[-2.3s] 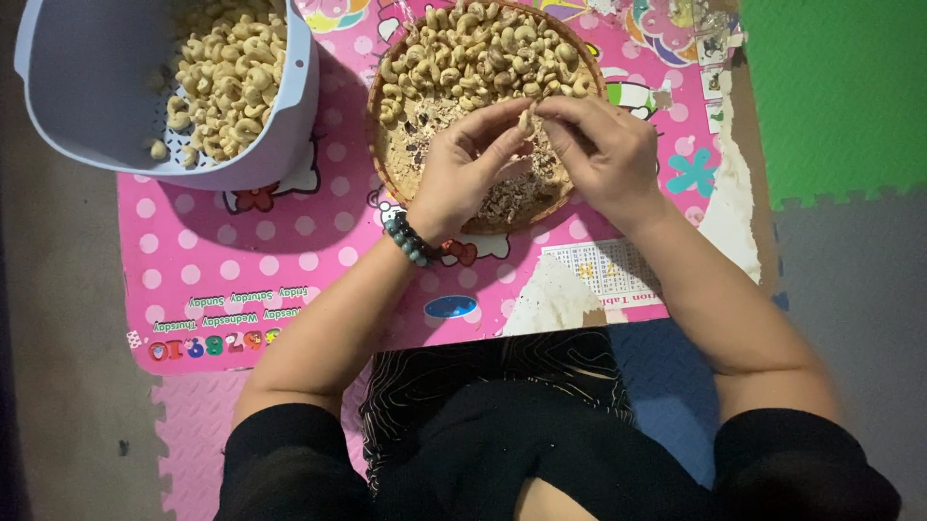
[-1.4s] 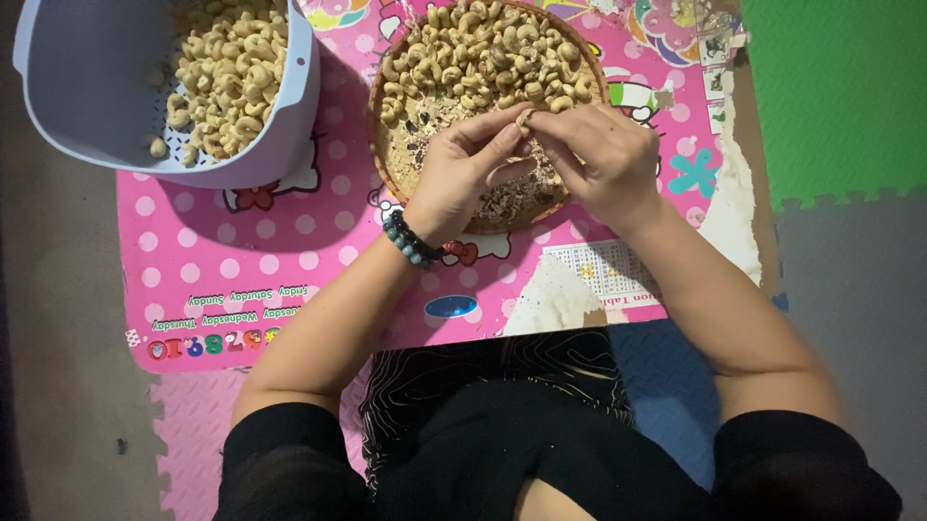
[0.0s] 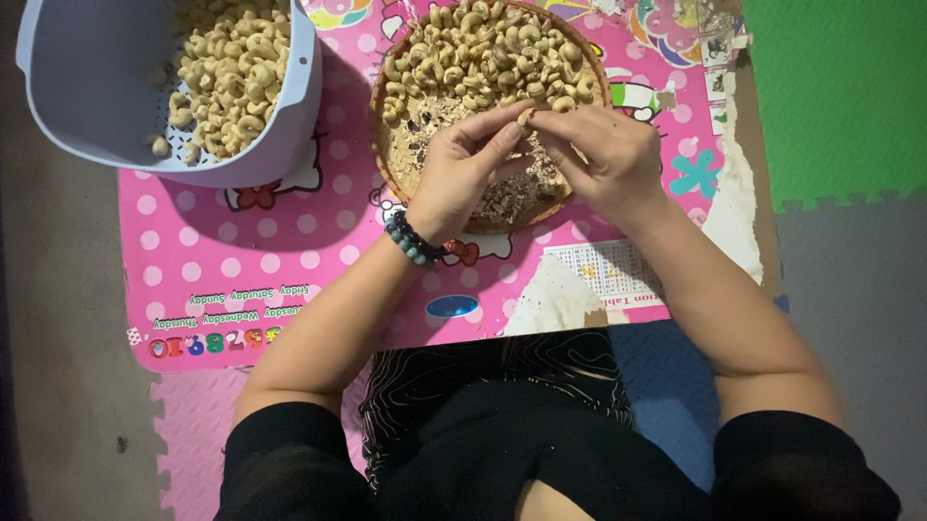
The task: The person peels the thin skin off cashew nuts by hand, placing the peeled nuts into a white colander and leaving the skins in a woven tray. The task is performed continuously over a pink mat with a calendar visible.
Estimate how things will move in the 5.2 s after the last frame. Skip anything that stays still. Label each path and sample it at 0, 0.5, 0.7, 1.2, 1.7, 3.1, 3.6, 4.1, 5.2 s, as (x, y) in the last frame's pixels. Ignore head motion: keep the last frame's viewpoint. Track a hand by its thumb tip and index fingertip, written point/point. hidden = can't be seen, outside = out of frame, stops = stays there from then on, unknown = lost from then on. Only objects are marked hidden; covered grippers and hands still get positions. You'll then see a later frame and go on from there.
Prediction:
right hand: (548, 130)/(529, 115) (544, 129)/(542, 106) (541, 133)/(540, 107) (542, 132)/(539, 102) (542, 136)/(539, 107) (542, 130)/(540, 109) (541, 131)/(534, 119) (560, 113)/(555, 92) (553, 129)/(543, 112)

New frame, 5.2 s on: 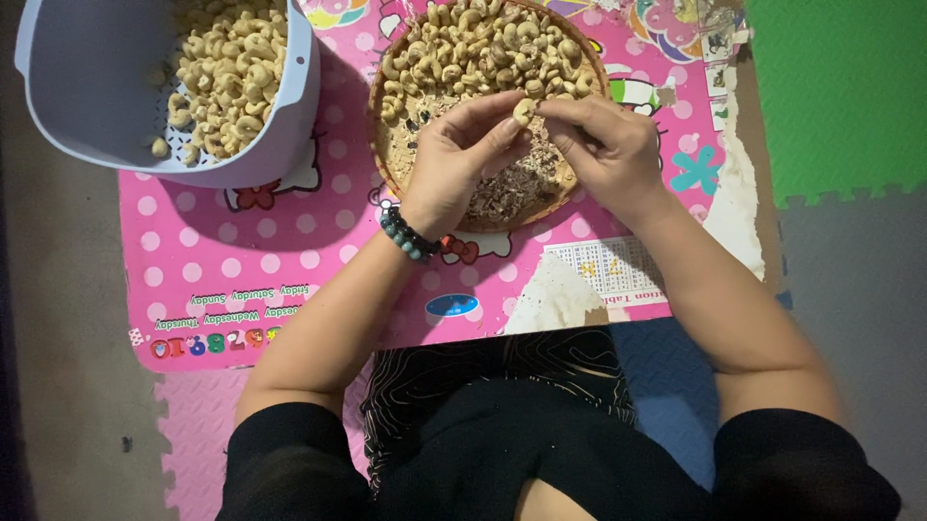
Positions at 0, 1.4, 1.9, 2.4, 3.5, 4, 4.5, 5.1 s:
cashew nut: hidden hidden (490, 94) (509, 113) (511, 111) (507, 115) (502, 110) (515, 106)
left hand: (514, 130)/(518, 97) (469, 86)/(458, 100) (484, 89)/(490, 89) (507, 122)/(520, 99) (511, 126)/(515, 98) (505, 125)/(515, 96) (501, 121)/(506, 87) (501, 113)/(508, 120)
right hand: (552, 125)/(543, 108) (562, 103)/(562, 81) (553, 114)/(546, 92) (535, 135)/(524, 119) (537, 130)/(525, 113) (546, 116)/(540, 91) (542, 123)/(535, 106) (538, 127)/(533, 105)

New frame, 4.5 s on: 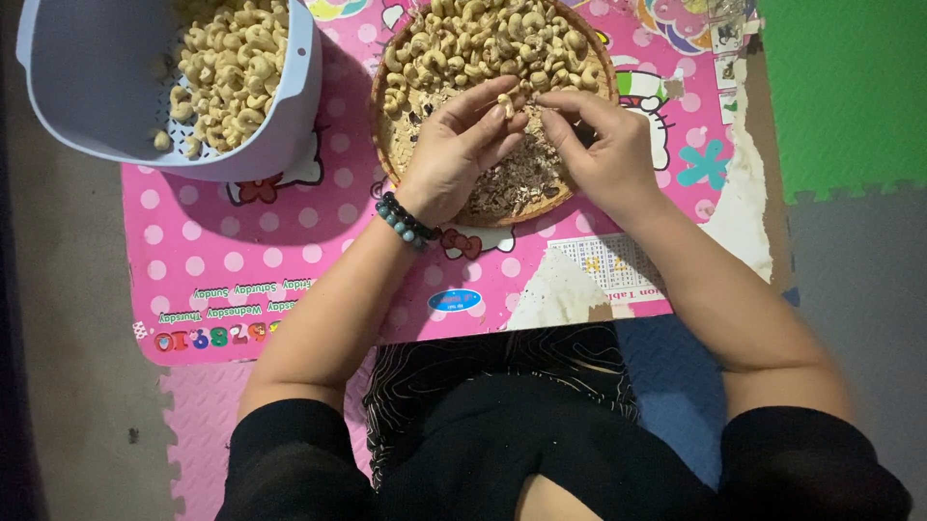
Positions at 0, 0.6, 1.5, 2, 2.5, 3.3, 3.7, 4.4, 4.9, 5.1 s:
cashew nut: (505, 104) (518, 100) (521, 107) (525, 109) (526, 115) hidden hidden hidden hidden hidden
left hand: (505, 115)/(510, 81) (505, 108)/(511, 114) (520, 119)/(514, 94) (519, 119)/(516, 102) (514, 112)/(517, 96) (319, 23)/outside (503, 91)/(485, 95) (508, 112)/(519, 84) (515, 125)/(525, 103) (515, 125)/(525, 105)
right hand: (546, 118)/(539, 100) (542, 121)/(537, 99) (553, 108)/(546, 91) (546, 119)/(543, 102) (548, 120)/(534, 108) (560, 111)/(554, 97) (556, 112)/(549, 97) (543, 126)/(536, 105) (540, 135)/(529, 117) (541, 136)/(530, 119)

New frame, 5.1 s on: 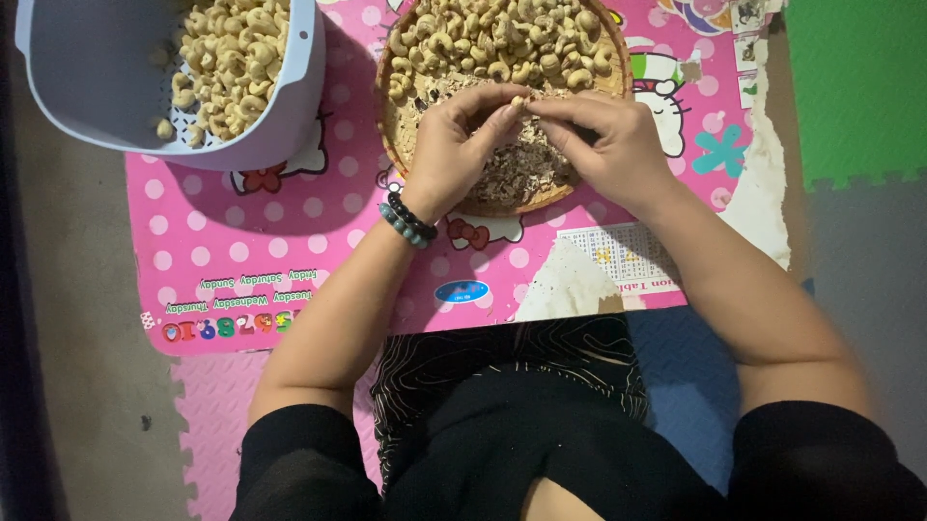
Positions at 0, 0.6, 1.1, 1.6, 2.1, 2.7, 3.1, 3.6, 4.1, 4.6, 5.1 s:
cashew nut: (519, 103) (517, 106) (517, 97) (523, 107) (516, 102) (515, 97) (521, 104) (519, 108) (508, 82) hidden hidden
left hand: (516, 114)/(527, 93) (520, 120)/(524, 97) (516, 109)/(522, 82) (519, 118)/(524, 97) (516, 113)/(522, 89) (510, 112)/(512, 88) (526, 123)/(516, 99) (529, 125)/(521, 97) (512, 98)/(514, 76) (295, 41)/(299, 4) (387, 87)/(393, 91)
right hand: (543, 125)/(531, 107) (543, 124)/(530, 106) (551, 108)/(538, 91) (545, 128)/(531, 108) (553, 106)/(538, 90) (550, 112)/(541, 88) (549, 114)/(539, 90) (544, 126)/(535, 95) (550, 115)/(542, 87) (558, 103)/(556, 75) (558, 103)/(551, 75)

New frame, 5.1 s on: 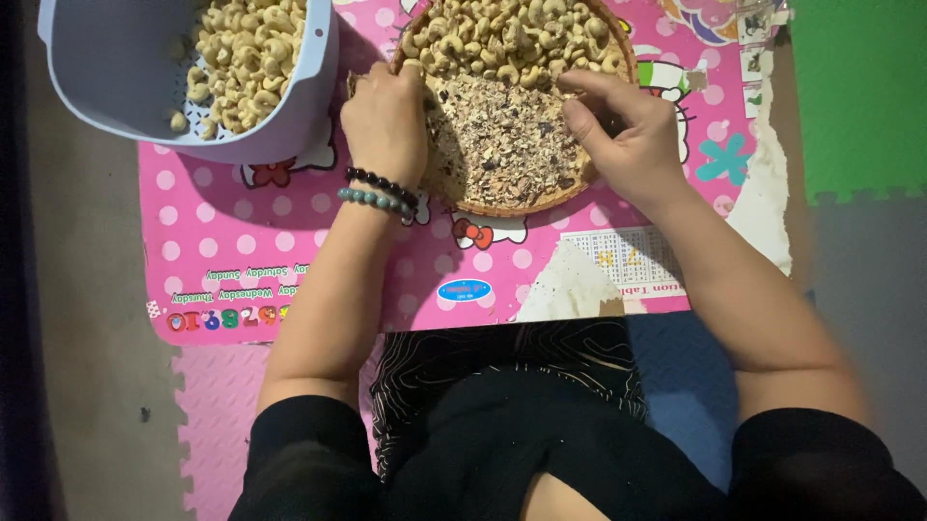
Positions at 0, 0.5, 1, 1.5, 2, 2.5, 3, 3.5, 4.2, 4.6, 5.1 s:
cashew nut: (411, 68) (527, 108) (532, 110) (530, 110) (530, 112) (529, 110) hidden hidden hidden hidden hidden
left hand: (398, 89)/(404, 93) (517, 110)/(532, 97) (522, 118)/(537, 98) (523, 125)/(532, 111) (527, 125)/(530, 89) (531, 129)/(532, 91) (258, 1)/outside (397, 95)/(426, 80) (509, 116)/(518, 86) (516, 120)/(527, 92) (520, 122)/(530, 94)
right hand: (568, 109)/(562, 81) (552, 125)/(545, 98) (551, 127)/(547, 100) (550, 127)/(538, 114) (564, 117)/(557, 89) (558, 122)/(550, 96) (579, 101)/(576, 75) (579, 99)/(577, 77) (552, 121)/(545, 100) (545, 131)/(540, 110) (546, 132)/(535, 114)

